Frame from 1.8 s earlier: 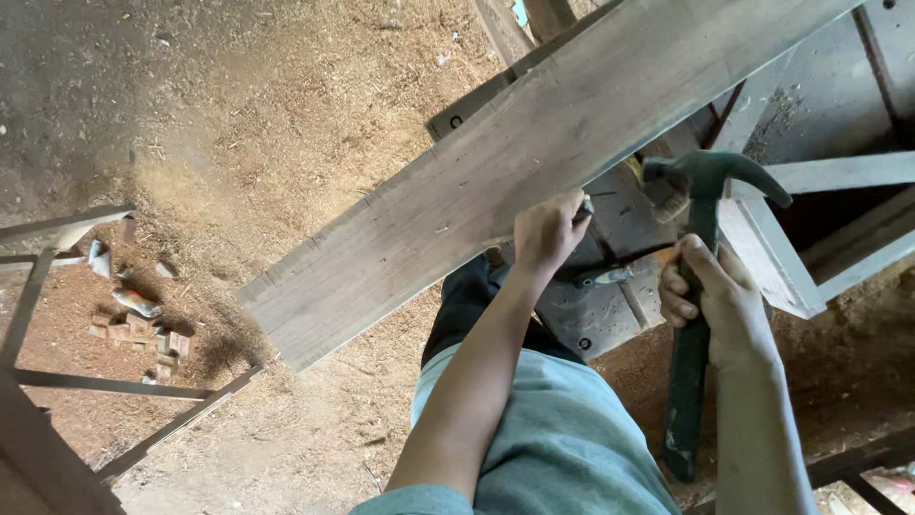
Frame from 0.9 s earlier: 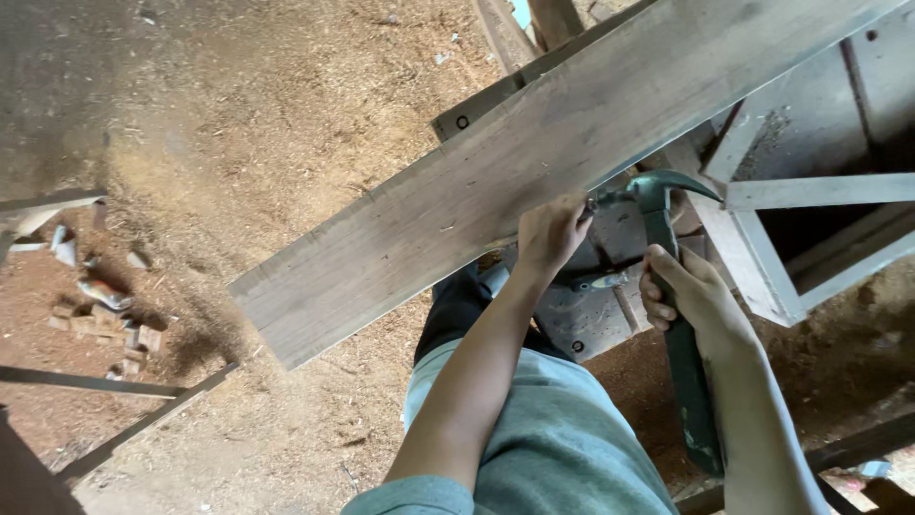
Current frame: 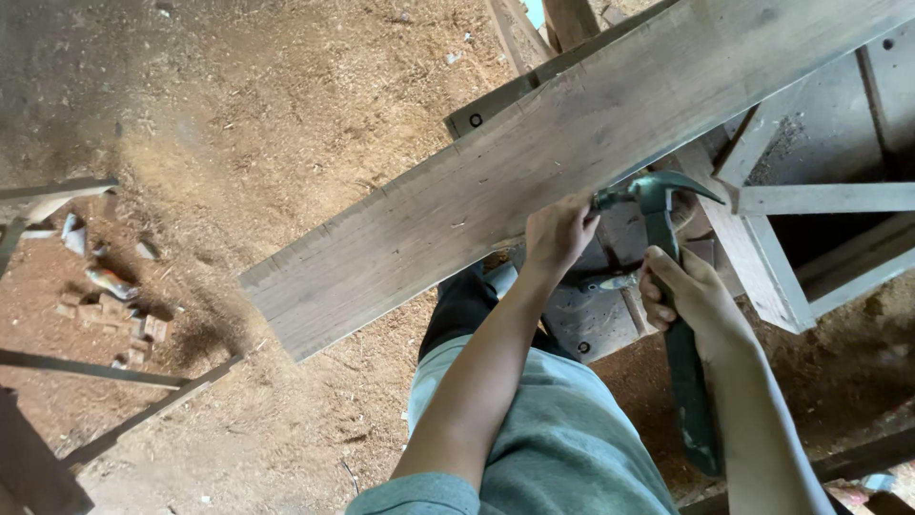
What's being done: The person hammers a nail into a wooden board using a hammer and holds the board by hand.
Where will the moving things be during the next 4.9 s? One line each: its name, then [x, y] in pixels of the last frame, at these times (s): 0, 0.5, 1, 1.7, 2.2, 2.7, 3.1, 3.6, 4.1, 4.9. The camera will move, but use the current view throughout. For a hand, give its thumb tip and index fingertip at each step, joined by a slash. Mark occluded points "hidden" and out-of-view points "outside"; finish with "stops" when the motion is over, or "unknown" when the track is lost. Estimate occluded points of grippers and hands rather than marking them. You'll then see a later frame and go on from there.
green claw hammer: [671, 286] [688, 276] [677, 283] [671, 288] [667, 306] [700, 298] [677, 298] [688, 300] [670, 317] [682, 330]
metal chisel: [559, 222] [559, 221] [549, 225] [546, 226] [554, 227] [571, 225] [560, 227] [557, 230] [551, 238] [552, 238]
left hand: [594, 213]/[587, 202] [594, 212]/[583, 205] [588, 210]/[577, 204] [580, 212]/[568, 211] [593, 215]/[590, 211] [615, 216]/[601, 211] [605, 218]/[598, 211] [603, 220]/[588, 219] [599, 232]/[589, 229] [601, 217]/[577, 230]
right hand: [655, 251]/[656, 273] [679, 236]/[674, 255] [660, 245]/[657, 263] [656, 253]/[652, 270] [650, 275]/[651, 300] [685, 268]/[680, 283] [664, 269]/[657, 285] [674, 272]/[664, 284] [655, 292]/[656, 311] [661, 303]/[659, 313]

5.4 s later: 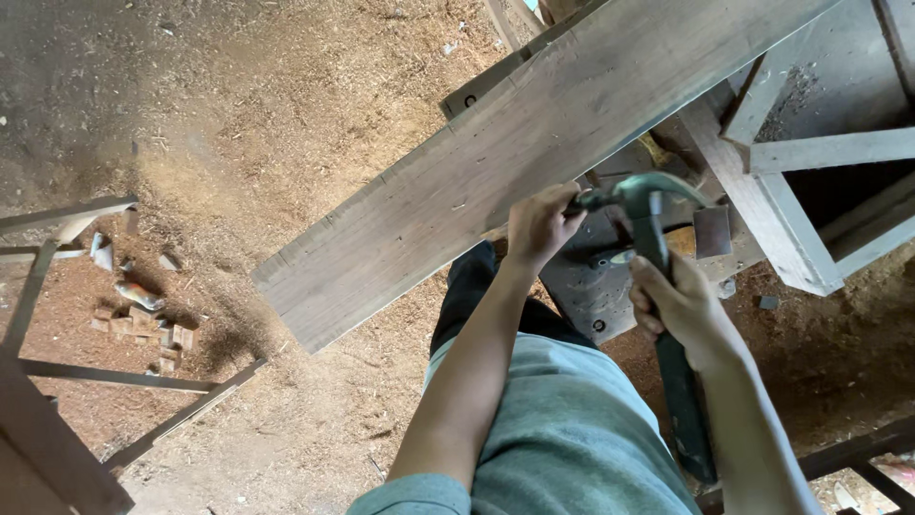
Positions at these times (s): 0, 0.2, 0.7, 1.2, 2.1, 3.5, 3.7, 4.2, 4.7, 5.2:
green claw hammer: [659, 292] [674, 288] [667, 292] [683, 283] [665, 276] [671, 254] [659, 262] [670, 249] [663, 253] [656, 261]
left hand: [584, 208]/[578, 201] [582, 207]/[571, 201] [592, 200]/[584, 201] [587, 193]/[572, 197] [591, 189]/[579, 192] [586, 194]/[577, 184] [583, 193]/[572, 187] stops
right hand: [638, 266]/[643, 285] [652, 258]/[650, 276] [648, 267]/[648, 285] [656, 255]/[655, 266] [644, 245]/[647, 263] [647, 221]/[657, 242] [632, 227]/[646, 244] [644, 215]/[652, 230] [638, 218]/[649, 240] [632, 230]/[640, 249]

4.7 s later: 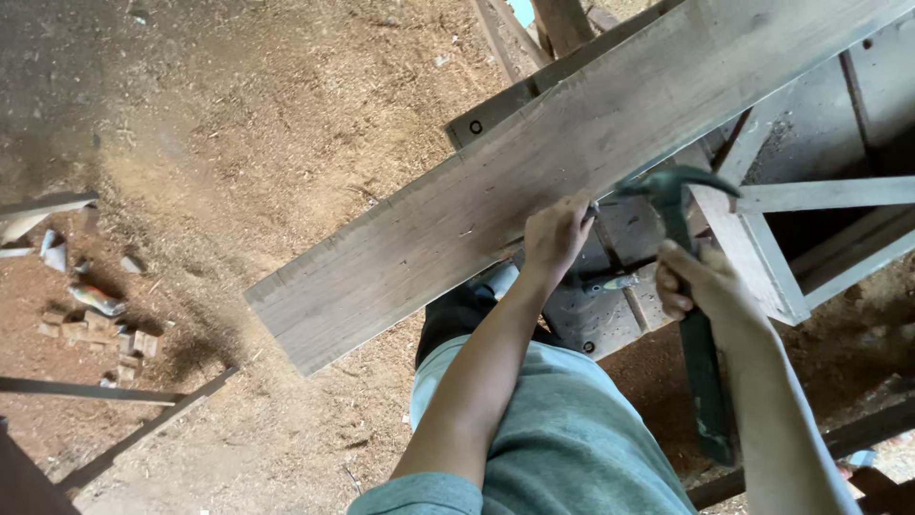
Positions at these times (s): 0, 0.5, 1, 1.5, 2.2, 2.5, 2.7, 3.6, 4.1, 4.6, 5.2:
green claw hammer: [688, 279] [680, 286] [691, 277] [679, 298] [681, 306] [686, 297] [671, 307] [681, 299] [665, 319] [695, 313] [684, 317]
metal chisel: [556, 229] [562, 226] [558, 229] [554, 230] [550, 238] [550, 235] [553, 240] [550, 243] [527, 252] stops
left hand: [595, 213]/[590, 202] [596, 213]/[589, 206] [595, 216]/[588, 211] [595, 219]/[586, 211] [592, 224]/[579, 224] [592, 226]/[581, 220] [596, 230]/[586, 225] [587, 228]/[572, 229] [571, 230]/[553, 238] [583, 230]/[559, 240] [580, 231]/[556, 242]
right hand: [664, 245]/[674, 266] [657, 256]/[663, 273] [674, 245]/[671, 262] [656, 269]/[665, 282] [662, 273]/[665, 289] [664, 277]/[668, 290] [650, 284]/[659, 300] [660, 270]/[667, 292] [643, 295]/[650, 308] [675, 294]/[674, 304] [663, 298]/[667, 307]

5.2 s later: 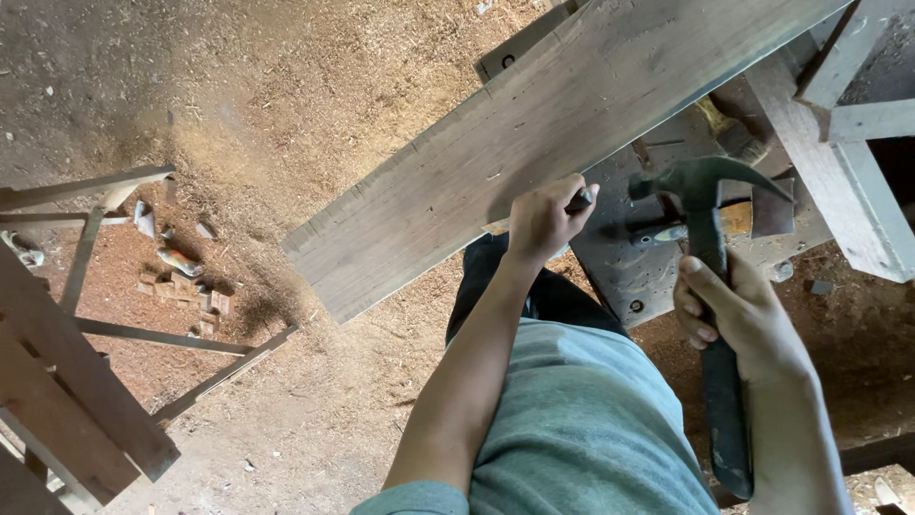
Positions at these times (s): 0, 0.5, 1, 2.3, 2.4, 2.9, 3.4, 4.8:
green claw hammer: [711, 286] [690, 286] [673, 285] [820, 266] [822, 254] [782, 251] [783, 264] [780, 251]
metal chisel: [546, 212] [551, 207] [541, 208] [652, 176] [653, 176] [645, 182] [639, 184] [634, 176]
left hand: [599, 190]/[572, 203] [603, 192]/[585, 191] [585, 196]/[575, 201] [716, 167]/[700, 160] [718, 167]/[701, 159] [704, 173]/[695, 160] [702, 175]/[686, 170] [691, 158]/[683, 153]
right hand: [686, 264]/[692, 275] [662, 265]/[668, 274] [648, 269]/[655, 279] [801, 235]/[791, 246] [799, 227]/[794, 242] [764, 225]/[760, 240] [771, 225]/[758, 246] [767, 216]/[759, 219]

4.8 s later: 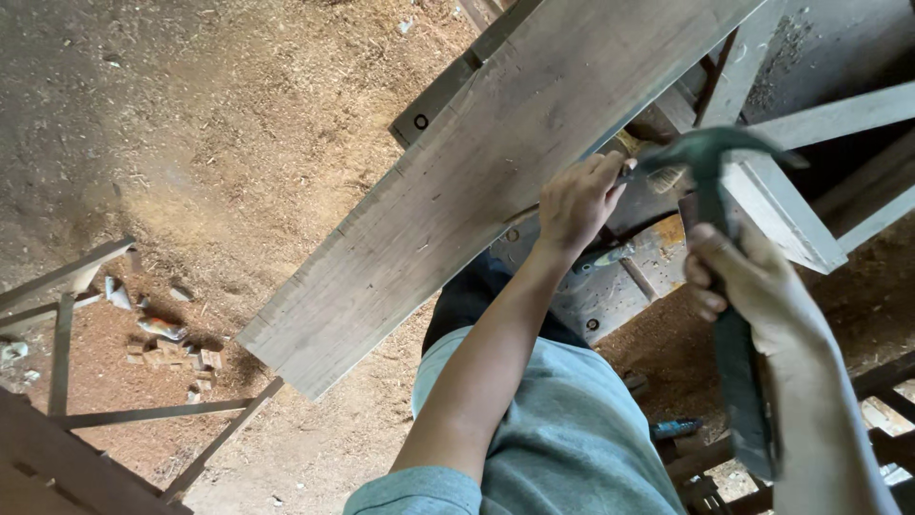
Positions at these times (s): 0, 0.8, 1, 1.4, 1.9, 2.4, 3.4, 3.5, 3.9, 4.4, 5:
green claw hammer: [719, 263] [727, 249] [702, 269] [706, 280] [730, 268] [711, 279] [730, 263] [727, 251] [696, 266] [725, 245] [716, 260]
metal chisel: [575, 196] [561, 200] [557, 202] [560, 203] [578, 200] [565, 201] stops
left hand: [626, 170]/[616, 168] [612, 178]/[601, 173] [611, 179]/[596, 182] [613, 181]/[594, 188] [634, 178]/[624, 179] [624, 181]/[609, 185] [617, 174]/[593, 185] stops
right hand: [701, 232]/[696, 232] [713, 215]/[705, 234] [676, 247]/[675, 250] [680, 255]/[681, 266] [710, 241]/[708, 260] [688, 255]/[695, 269] [704, 235]/[701, 249] [705, 227]/[705, 242] [675, 249]/[672, 251] [700, 213]/[701, 235] [687, 231]/[691, 239]

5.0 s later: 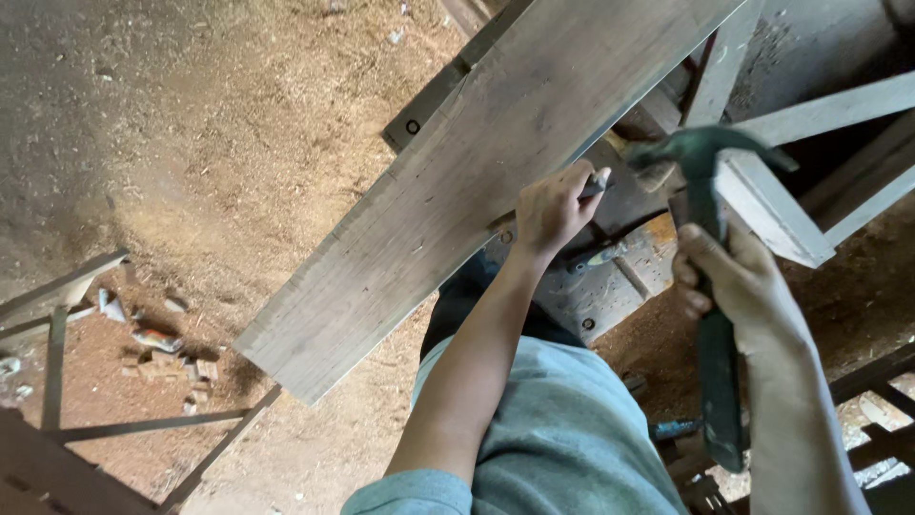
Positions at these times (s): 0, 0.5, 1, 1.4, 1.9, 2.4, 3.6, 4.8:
green claw hammer: [708, 257] [685, 264] [699, 255] [703, 252] [687, 274] [671, 272] [683, 302] [640, 312]
metal chisel: [553, 202] [549, 200] [551, 203] [552, 204] [542, 209] [541, 208] [528, 232] [508, 241]
left hand: [605, 179]/[585, 185] [601, 178]/[585, 186] [602, 178]/[580, 188] [603, 183]/[581, 192] [594, 181]/[571, 194] [594, 185]/[575, 190] [578, 210]/[551, 221] [556, 214]/[539, 222]
right hand: [678, 230]/[683, 238] [664, 240]/[670, 251] [671, 225]/[671, 235] [683, 229]/[685, 239] [655, 249]/[654, 244] [656, 237]/[662, 256] [656, 280]/[660, 295] [610, 294]/[619, 299]

